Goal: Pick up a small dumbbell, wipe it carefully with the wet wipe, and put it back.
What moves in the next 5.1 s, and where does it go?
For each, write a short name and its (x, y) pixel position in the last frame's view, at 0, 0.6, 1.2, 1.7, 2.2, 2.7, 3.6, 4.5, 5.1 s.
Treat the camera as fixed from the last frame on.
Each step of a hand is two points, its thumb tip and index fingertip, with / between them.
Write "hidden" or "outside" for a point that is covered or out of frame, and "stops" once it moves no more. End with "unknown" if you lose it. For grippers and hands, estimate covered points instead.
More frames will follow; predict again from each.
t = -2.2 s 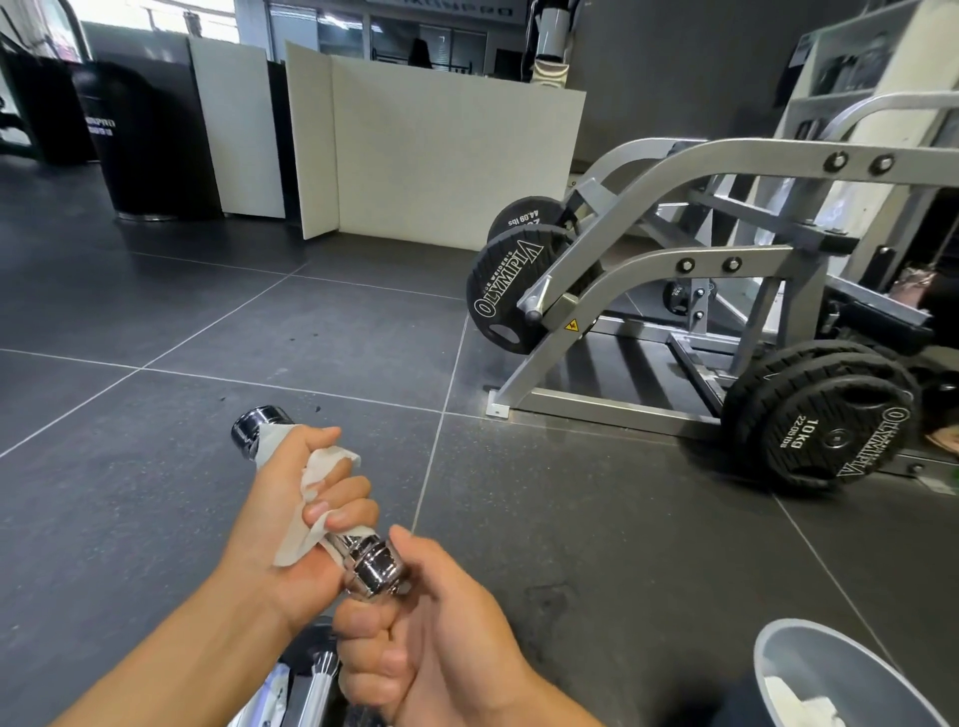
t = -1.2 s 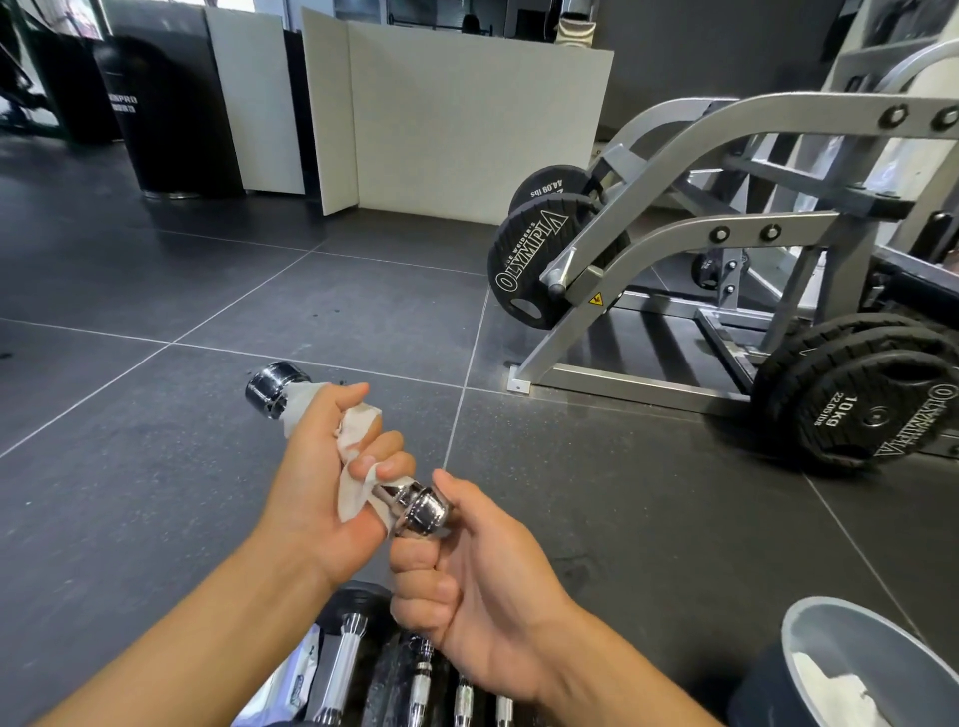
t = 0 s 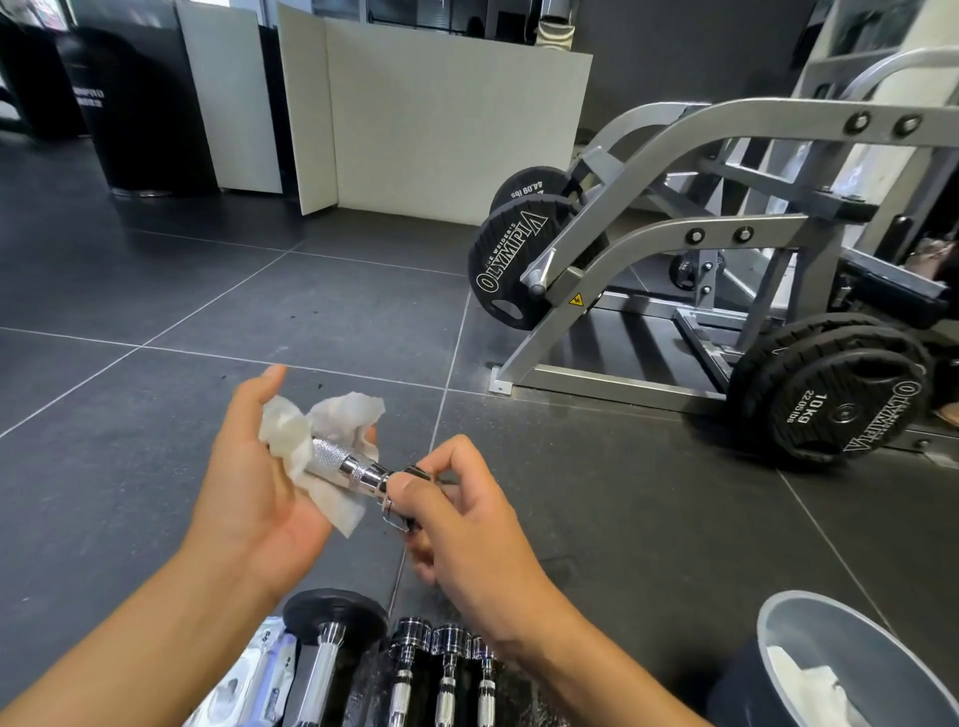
small chrome dumbbell: (339, 463) (396, 478) (399, 573) (413, 583) (401, 568) (384, 592) (368, 506) (358, 583) (361, 552)
white wet wipe: (321, 447) (333, 525) (408, 588) (424, 582) (429, 523) (392, 601) (425, 475) (404, 555) (404, 517)
left hand: (288, 363)/(312, 421) (337, 399)/(357, 491) (448, 480)/(463, 550) (440, 596)/(453, 548) (458, 537)/(435, 555) (452, 585)/(431, 594) (425, 487)/(418, 456) (427, 598)/(405, 598) (421, 553)/(404, 557)
right hand: (392, 480)/(423, 497) (479, 441)/(484, 462) (442, 454)/(459, 483) (435, 461)/(455, 486) (439, 470)/(463, 497) (422, 481)/(432, 501) (452, 444)/(471, 468) (406, 516)/(426, 530) (405, 474)/(422, 494)

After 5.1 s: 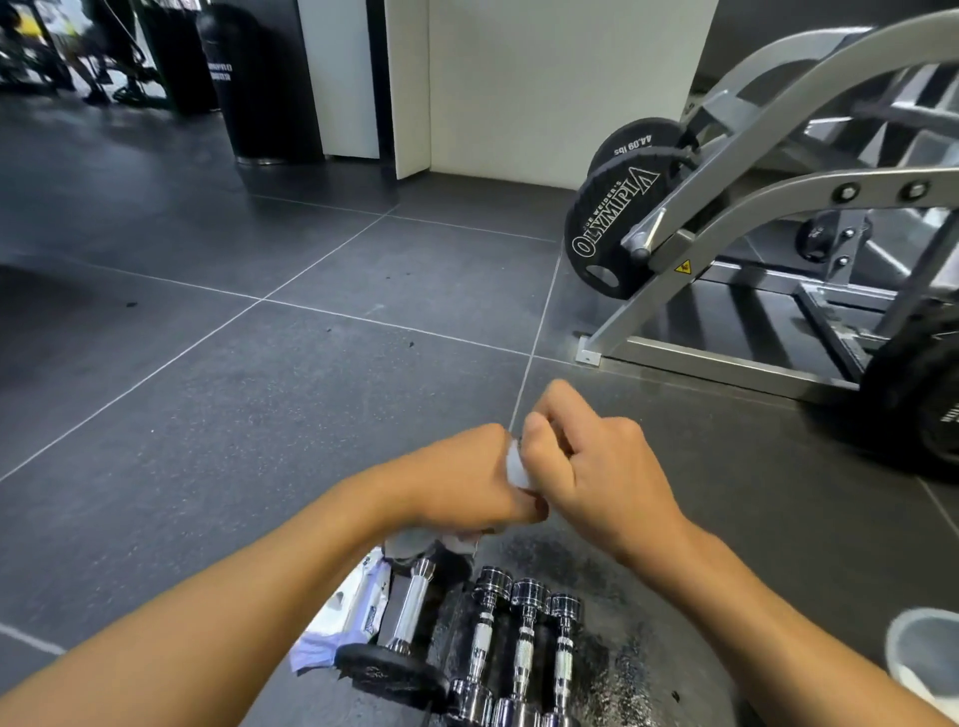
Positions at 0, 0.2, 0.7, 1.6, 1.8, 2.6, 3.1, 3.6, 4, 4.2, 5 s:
small chrome dumbbell: (479, 492) (485, 510) (493, 486) (479, 486) (460, 467) (474, 481) (485, 486) (512, 473) (500, 507) (493, 501) (482, 543)
white wet wipe: (517, 465) (520, 481) (522, 467) (514, 462) (515, 452) (512, 470) (525, 464) (539, 458) (529, 494) (541, 466) (493, 559)
left hand: (533, 501)/(516, 503) (541, 522)/(524, 527) (547, 499)/(530, 502) (551, 478)/(541, 485) (536, 451)/(517, 441) (537, 474)/(515, 464) (530, 488)/(510, 496) (547, 480)/(523, 478) (569, 530)/(558, 517) (563, 498)/(541, 505) (558, 596)/(533, 563)
right hand: (530, 420)/(543, 442) (540, 427)/(549, 448) (534, 430)/(551, 437) (523, 410)/(545, 436) (538, 419)/(555, 453) (531, 421)/(543, 456) (517, 446)/(531, 439) (595, 398)/(612, 426) (555, 423)/(565, 437) (563, 410)/(575, 433) (542, 464)/(553, 472)

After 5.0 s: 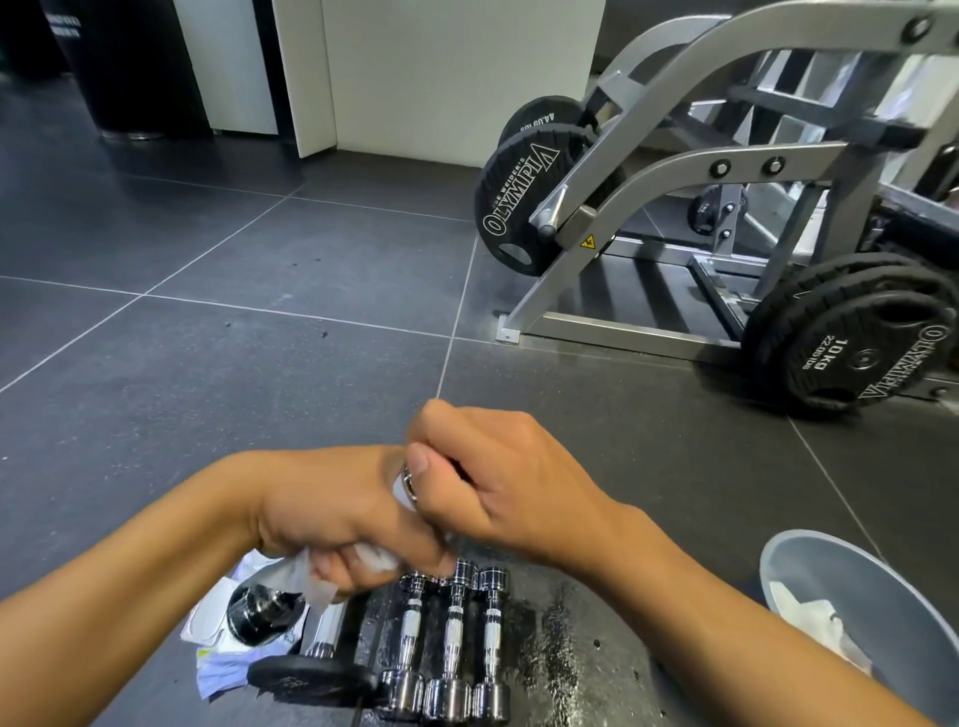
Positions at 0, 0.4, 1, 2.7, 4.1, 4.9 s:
small chrome dumbbell: (352, 537) (365, 480) (340, 556) (357, 517) (353, 479) (344, 465)
white wet wipe: (367, 552) (436, 466) (333, 580) (404, 476) (401, 450) (404, 442)
left hand: (442, 577)/(406, 550) (430, 451)/(418, 449) (424, 600)/(387, 570) (448, 516)/(419, 504) (407, 478)/(385, 483) (417, 461)/(403, 454)
right hand: (410, 446)/(430, 452) (460, 429)/(455, 458) (407, 453)/(416, 470) (390, 426)/(423, 445) (410, 417)/(424, 418) (416, 458)/(418, 420)

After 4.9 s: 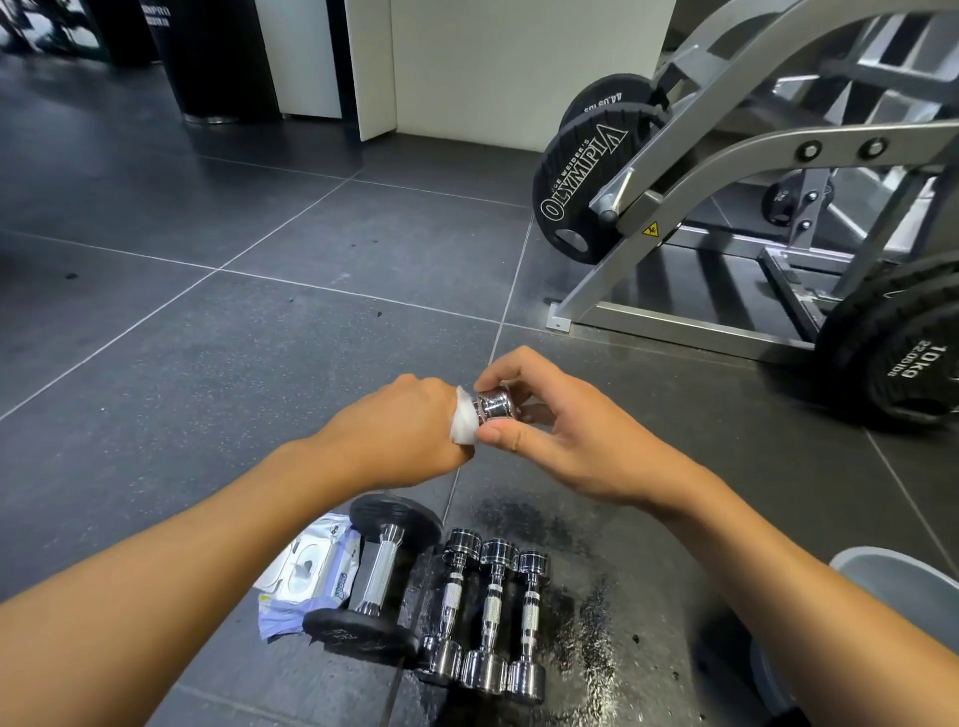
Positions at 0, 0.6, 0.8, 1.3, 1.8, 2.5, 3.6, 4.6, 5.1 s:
small chrome dumbbell: (408, 435) (400, 441) (402, 444) (412, 455) (428, 438) (500, 435) (474, 443) (549, 523) (562, 610)
white wet wipe: (463, 418) (463, 414) (476, 432) (448, 433) (474, 420) (462, 430) (439, 387) (466, 442) (457, 452)
left hand: (476, 437)/(461, 429) (479, 428)/(455, 435) (488, 427)/(465, 421) (458, 474)/(442, 461) (481, 430)/(473, 427) (498, 430)/(461, 461) (432, 348)/(469, 377) (485, 410)/(497, 435) (474, 425)/(490, 456)
right hand: (479, 432)/(482, 396) (469, 413)/(469, 395) (477, 388)/(498, 422) (466, 431)/(462, 402) (493, 392)/(507, 399) (552, 382)/(571, 398) (470, 476)/(490, 491) (525, 524)/(543, 530) (551, 602)/(570, 626)

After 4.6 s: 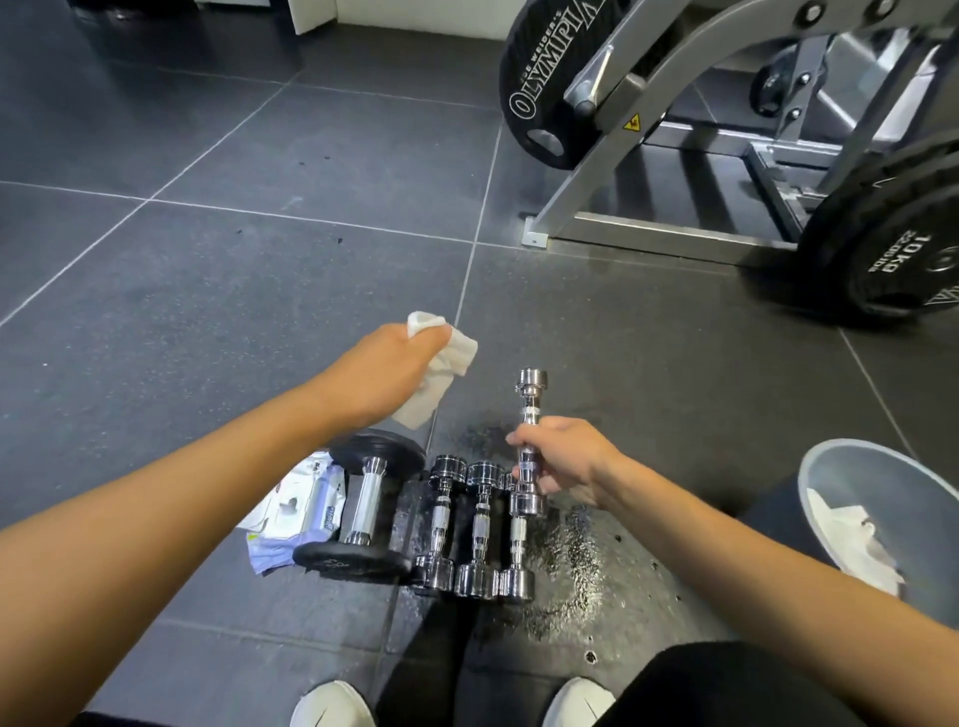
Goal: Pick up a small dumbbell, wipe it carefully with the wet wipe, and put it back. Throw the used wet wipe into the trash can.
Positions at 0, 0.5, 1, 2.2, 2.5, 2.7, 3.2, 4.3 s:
small chrome dumbbell: (530, 442) (548, 519) (545, 532) (546, 541) stops
white wet wipe: (435, 364) (426, 377) (422, 380) (483, 298) (481, 276) (489, 285) (487, 315) (598, 331)
left hand: (451, 327)/(469, 355) (443, 346)/(463, 379) (439, 350)/(456, 377) (464, 282)/(461, 275) (422, 277)/(438, 240) (422, 281)/(445, 251) (389, 294)/(434, 271) (532, 325)/(551, 326)
right hand: (506, 444)/(526, 448) (537, 512)/(556, 532) (544, 533)/(559, 546) (512, 245)/(514, 251) (542, 246)/(521, 225) (566, 271)/(554, 254) (552, 289)/(537, 276) (611, 315)/(611, 297)

